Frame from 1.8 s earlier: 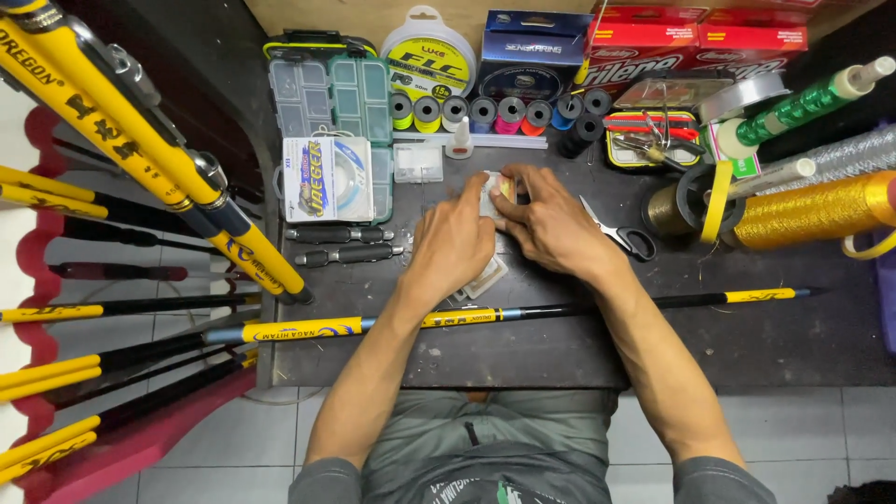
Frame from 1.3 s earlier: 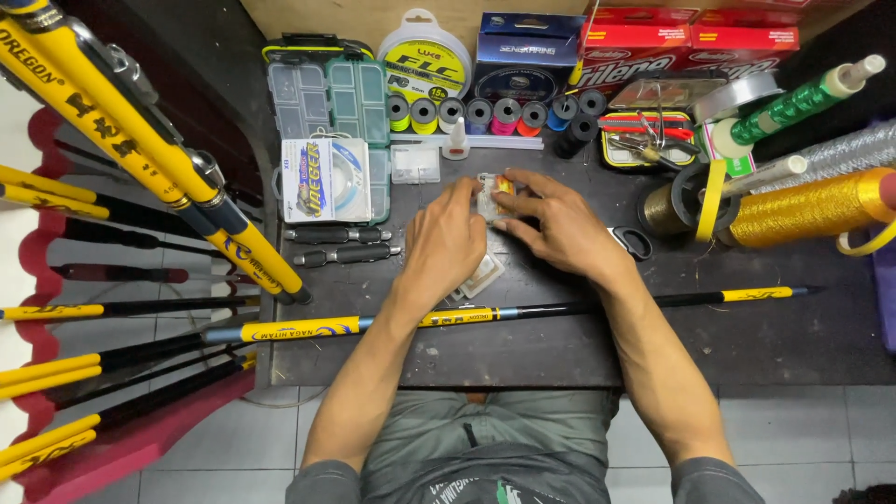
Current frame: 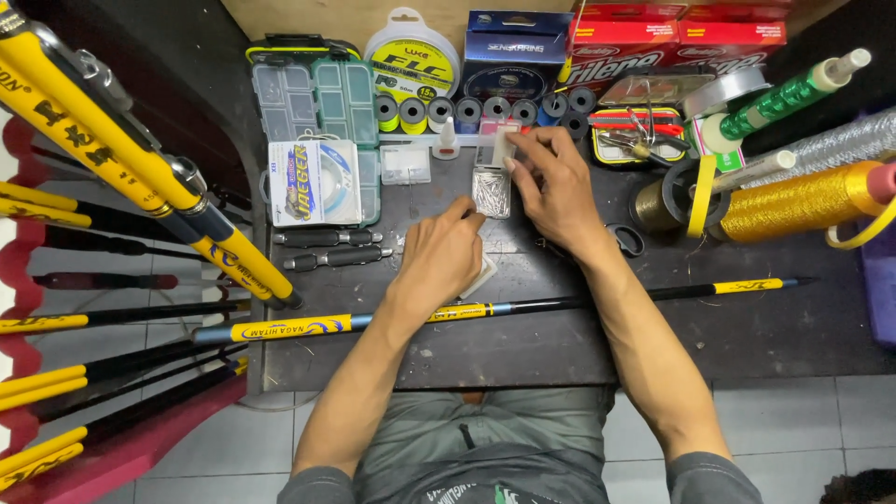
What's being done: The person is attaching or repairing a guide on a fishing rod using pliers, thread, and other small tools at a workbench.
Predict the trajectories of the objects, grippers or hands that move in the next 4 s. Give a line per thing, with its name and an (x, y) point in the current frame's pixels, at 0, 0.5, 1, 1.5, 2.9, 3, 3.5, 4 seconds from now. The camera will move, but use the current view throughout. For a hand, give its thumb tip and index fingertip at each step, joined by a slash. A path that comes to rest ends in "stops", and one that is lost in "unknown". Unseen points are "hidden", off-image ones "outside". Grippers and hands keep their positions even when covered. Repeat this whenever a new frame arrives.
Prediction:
tiny metal pin: hidden hidden hidden hidden (505, 189) (501, 199) (502, 207) (504, 212)
left hand: (470, 237)/(483, 225) (468, 238)/(476, 232) (463, 229)/(477, 229) (444, 186)/(447, 157) (446, 185)/(452, 171) (459, 186)/(465, 173) (497, 202)/(500, 208) (501, 207)/(498, 224)
right hand: (511, 159)/(509, 137) (501, 176)/(498, 150) (502, 191)/(492, 177) (487, 208)/(493, 204) (512, 199)/(507, 199) (513, 203)/(508, 208) (508, 215)/(504, 218) (509, 221)/(507, 215)

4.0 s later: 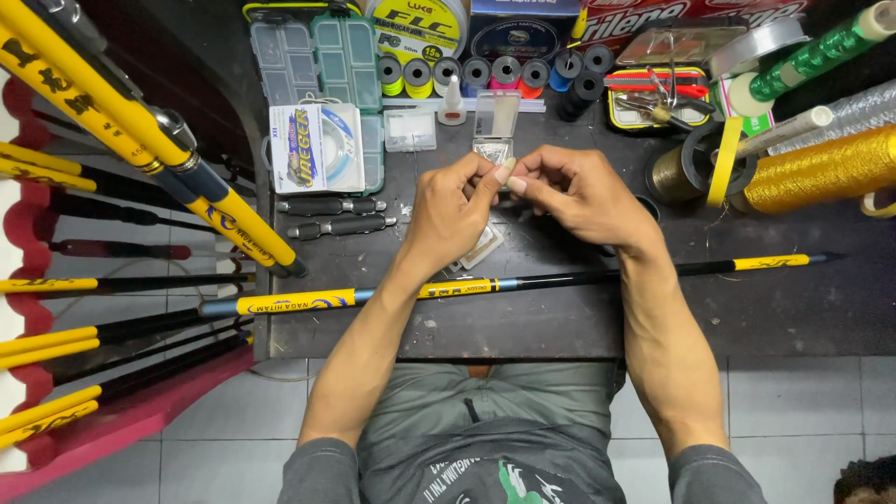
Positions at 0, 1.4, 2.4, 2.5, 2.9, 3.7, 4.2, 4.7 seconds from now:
yellow and red fishing float: (578, 25) hidden hidden hidden (585, 191) (508, 349) hidden hidden
tiny metal pin: (507, 176) hidden hidden hidden hidden (565, 303) (561, 296) (558, 296)
left hand: (503, 170)/(500, 189) outside/(574, 21) outside unknown
right hand: (512, 186)/(510, 181) (656, 268)/(658, 267) (658, 269)/(661, 266) (658, 269)/(661, 266) (658, 273)/(657, 271) (579, 299)/(584, 300) (563, 298)/(568, 299) (556, 299)/(562, 300)

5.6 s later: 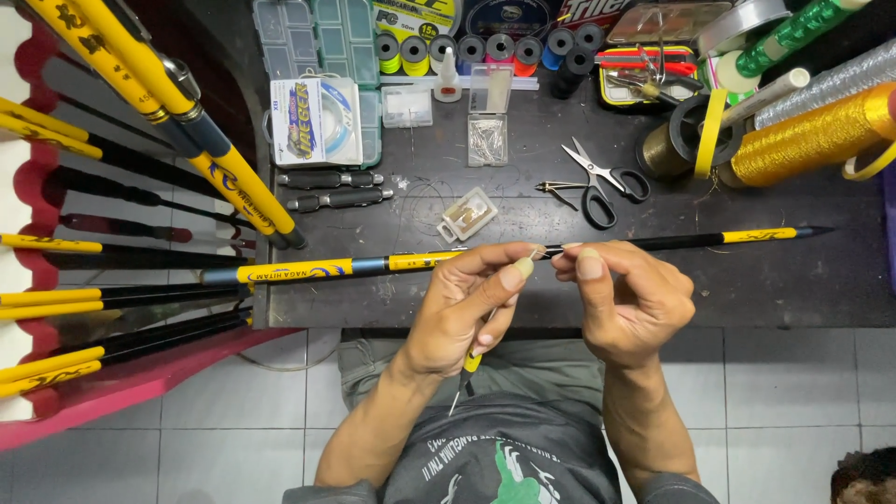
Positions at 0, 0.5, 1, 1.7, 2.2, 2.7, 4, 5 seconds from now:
tiny metal pin: (554, 251) (533, 253) (522, 267) (497, 280) (489, 305) (491, 308) (508, 313) (436, 291)
left hand: (514, 272)/(531, 252) (517, 276)/(531, 254) (501, 286)/(522, 271) (472, 291)/(496, 279) (468, 322)/(482, 310) (473, 331)/(477, 317) (492, 328)/(499, 313) (432, 312)/(431, 292)
right hand: (584, 253)/(568, 253) (546, 278)/(543, 242) (522, 286)/(519, 250) (503, 284)/(494, 286) (495, 309)/(488, 309) (498, 317)/(493, 314) (514, 317)/(508, 319) (501, 276)/(494, 277)

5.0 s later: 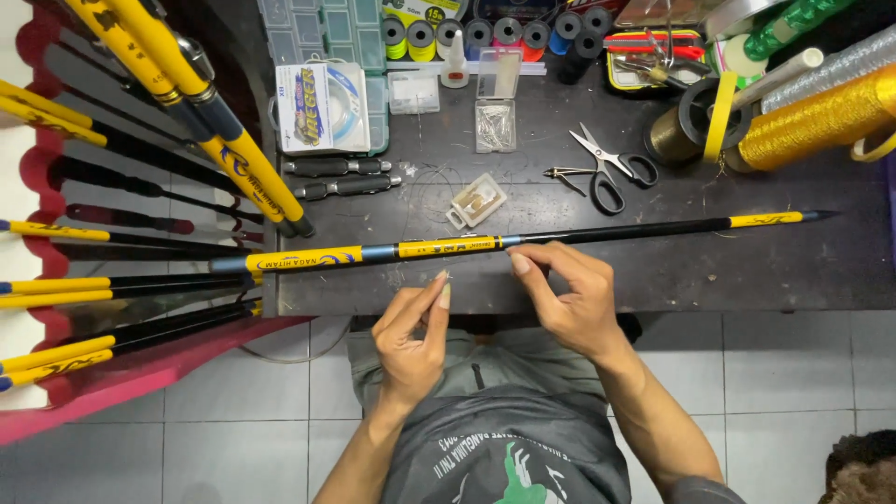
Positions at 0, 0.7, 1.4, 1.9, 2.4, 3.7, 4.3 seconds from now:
tiny metal pin: (448, 274) (451, 266) (457, 249) (441, 249) (447, 248) (448, 243) (444, 254)
left hand: (444, 295)/(444, 275) (448, 289)/(448, 267) (458, 273)/(455, 249) (441, 272)/(438, 249) (448, 270)/(445, 248) (447, 269)/(447, 244) (443, 280)/(439, 252)
right hand: (514, 257)/(507, 259) (567, 273)/(557, 273) (731, 260)/(717, 260) unknown

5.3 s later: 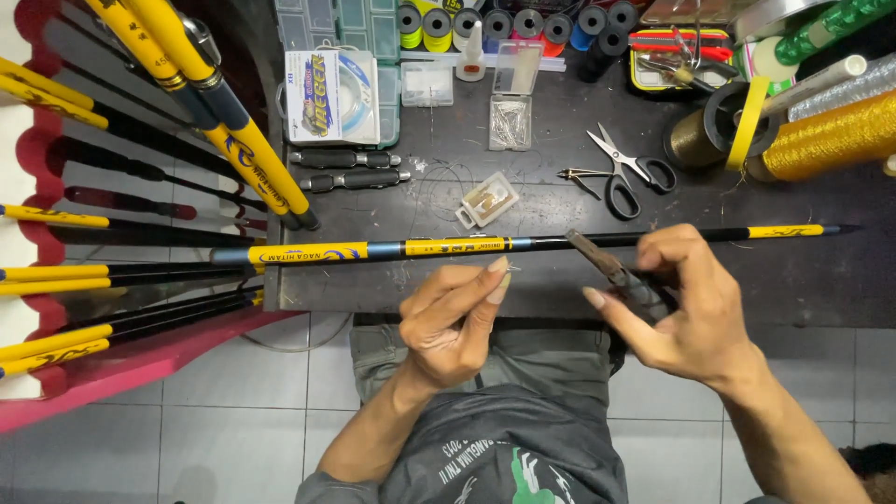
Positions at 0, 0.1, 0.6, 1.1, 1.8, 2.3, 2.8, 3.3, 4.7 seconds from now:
yellow and red fishing float: hidden hidden hidden hidden hidden hidden (481, 262) hidden (484, 292)
rusty pliers with dark grips: (626, 280) (631, 290) (607, 295) (602, 296) (603, 300) (613, 302) (605, 336) (615, 325) (608, 347)
tiny metal pin: (514, 269) (514, 271) (529, 276) (527, 279) (528, 282) (529, 283) (535, 310) (536, 319) (537, 323)
left hand: (497, 282)/(496, 267) (499, 284)/(497, 271) (509, 289)/(512, 276) (503, 290)/(509, 279) (503, 291)/(510, 281) (512, 284)/(517, 279) (519, 300)/(523, 305) (522, 313)/(522, 315) (523, 316)/(529, 322)
right hand: (595, 295)/(645, 267) (603, 305)/(655, 300) (578, 317)/(650, 320) (572, 319)/(643, 320) (583, 319)/(647, 323) (651, 302)/(673, 336) (580, 356)/(636, 360) (606, 330)/(657, 348) (583, 366)/(646, 369)

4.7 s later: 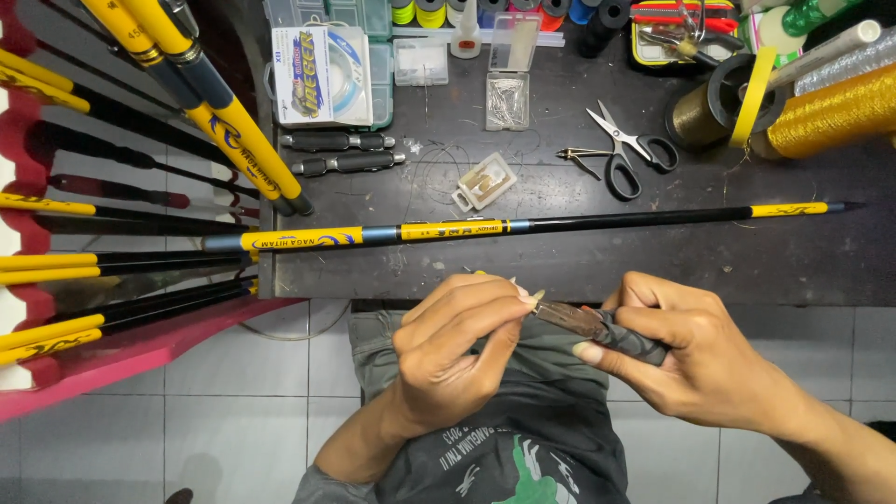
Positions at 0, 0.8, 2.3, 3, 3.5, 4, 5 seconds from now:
yellow and red fishing float: (480, 274) hidden (570, 231) stops
rusty pliers with dark grips: (609, 330) (615, 324) (662, 283) (604, 276) (590, 288) (601, 288) (607, 253)
small clear case with gold contents: (484, 181) (484, 181) (493, 182) (505, 238) (512, 241) (529, 254) (480, 171)
tiny metal pin: (536, 307) (559, 308) hidden hidden hidden hidden hidden
left hand: (522, 299)/(528, 306) (530, 299)/(550, 297) (509, 203)/(474, 169) (512, 268)/(515, 202) (526, 249)/(572, 202) (530, 224)/(591, 224) (495, 186)/(469, 144)
right hand: (583, 350)/(648, 353) (629, 332)/(607, 329) (675, 282)/(656, 314) (601, 276)/(597, 278) (581, 289)/(580, 295) (596, 294)/(595, 290) (597, 263)/(625, 249)

